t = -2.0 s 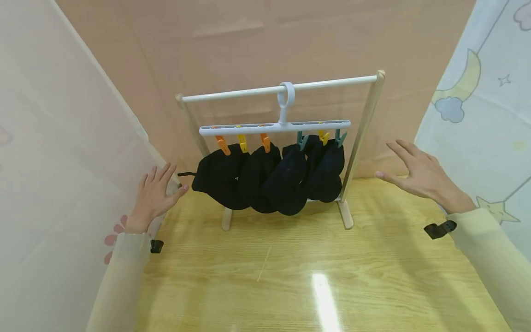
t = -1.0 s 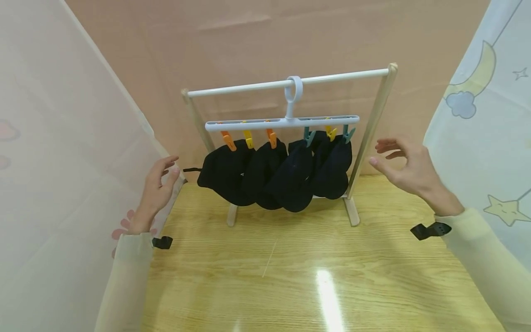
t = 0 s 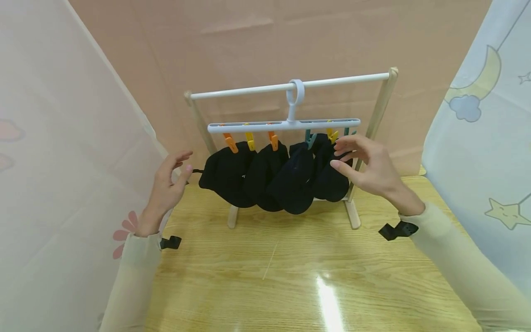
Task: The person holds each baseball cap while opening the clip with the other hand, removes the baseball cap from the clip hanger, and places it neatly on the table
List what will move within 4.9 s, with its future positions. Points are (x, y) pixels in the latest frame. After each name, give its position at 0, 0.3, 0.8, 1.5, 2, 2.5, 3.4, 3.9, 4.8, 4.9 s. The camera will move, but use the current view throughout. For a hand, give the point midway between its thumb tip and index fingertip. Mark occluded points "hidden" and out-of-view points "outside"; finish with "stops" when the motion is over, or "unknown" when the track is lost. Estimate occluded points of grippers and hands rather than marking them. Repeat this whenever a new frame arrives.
left hand: (192, 159) (196, 158) (204, 156) (214, 155) (218, 151) (225, 154) (227, 158) (225, 159) stops
right hand: (340, 155) (330, 155) (317, 155) (294, 153) (281, 152) (268, 150) (243, 153) (238, 151) (230, 145) (229, 144)

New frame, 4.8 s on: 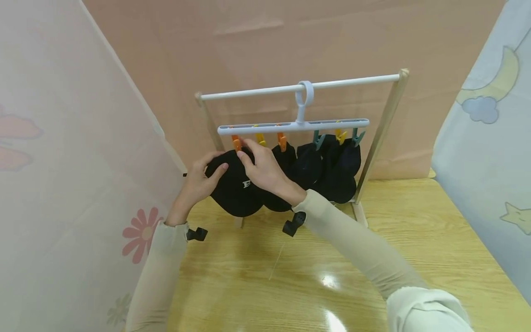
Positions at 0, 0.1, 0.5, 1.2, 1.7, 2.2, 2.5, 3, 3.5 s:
black baseball cap with white letter R: (235, 183) (235, 183) (235, 183) (233, 186) (233, 188) (232, 190) (231, 190) (231, 191) (231, 194)

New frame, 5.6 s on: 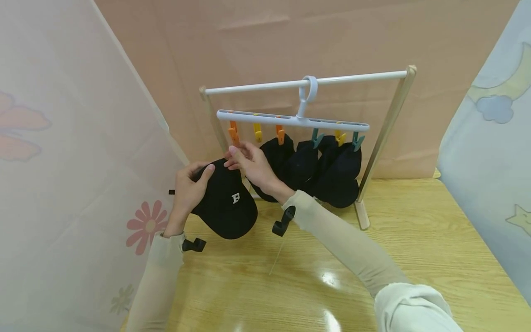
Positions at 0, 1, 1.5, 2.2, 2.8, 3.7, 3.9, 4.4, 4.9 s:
black baseball cap with white letter R: (223, 199) (223, 199) (223, 199) (224, 199) (226, 200) (226, 204) (227, 206) (230, 209) (232, 213)
left hand: (216, 166) (207, 170) (207, 170) (206, 170) (208, 170) (209, 177) (210, 179) (211, 182) (209, 190)
right hand: (233, 147) (252, 177) (251, 197) (260, 211) (260, 214) (263, 213) (264, 214) (266, 217) (269, 218)

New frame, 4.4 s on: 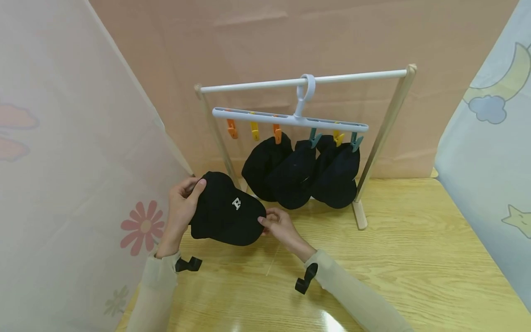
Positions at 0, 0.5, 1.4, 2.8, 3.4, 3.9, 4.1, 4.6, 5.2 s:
black baseball cap with white letter R: (226, 209) (227, 214) (229, 220) (235, 232) (237, 234) stops
left hand: (207, 182) (204, 190) (203, 199) (208, 216) (211, 219) (212, 220) stops
right hand: (263, 218) (265, 219) (269, 224) (277, 232) (278, 234) stops

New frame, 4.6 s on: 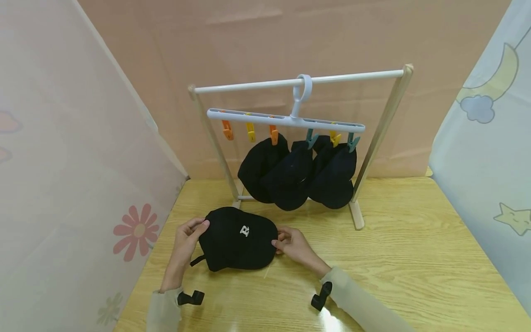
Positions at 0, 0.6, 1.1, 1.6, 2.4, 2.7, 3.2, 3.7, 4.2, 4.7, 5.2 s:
left hand: (210, 224) (211, 224) (212, 227) (212, 228) (211, 229) (209, 226) (204, 222) (204, 218) (210, 212) (215, 204) (223, 195)
right hand: (277, 238) (278, 238) (280, 239) (279, 239) (278, 238) (279, 237) (282, 229) (282, 224) (282, 217) (284, 208) (289, 195)

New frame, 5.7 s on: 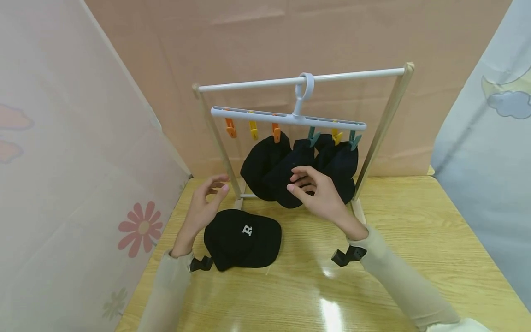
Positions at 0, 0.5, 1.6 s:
left hand: (230, 183) (234, 175) (249, 155)
right hand: (295, 180) (299, 167) (290, 144)

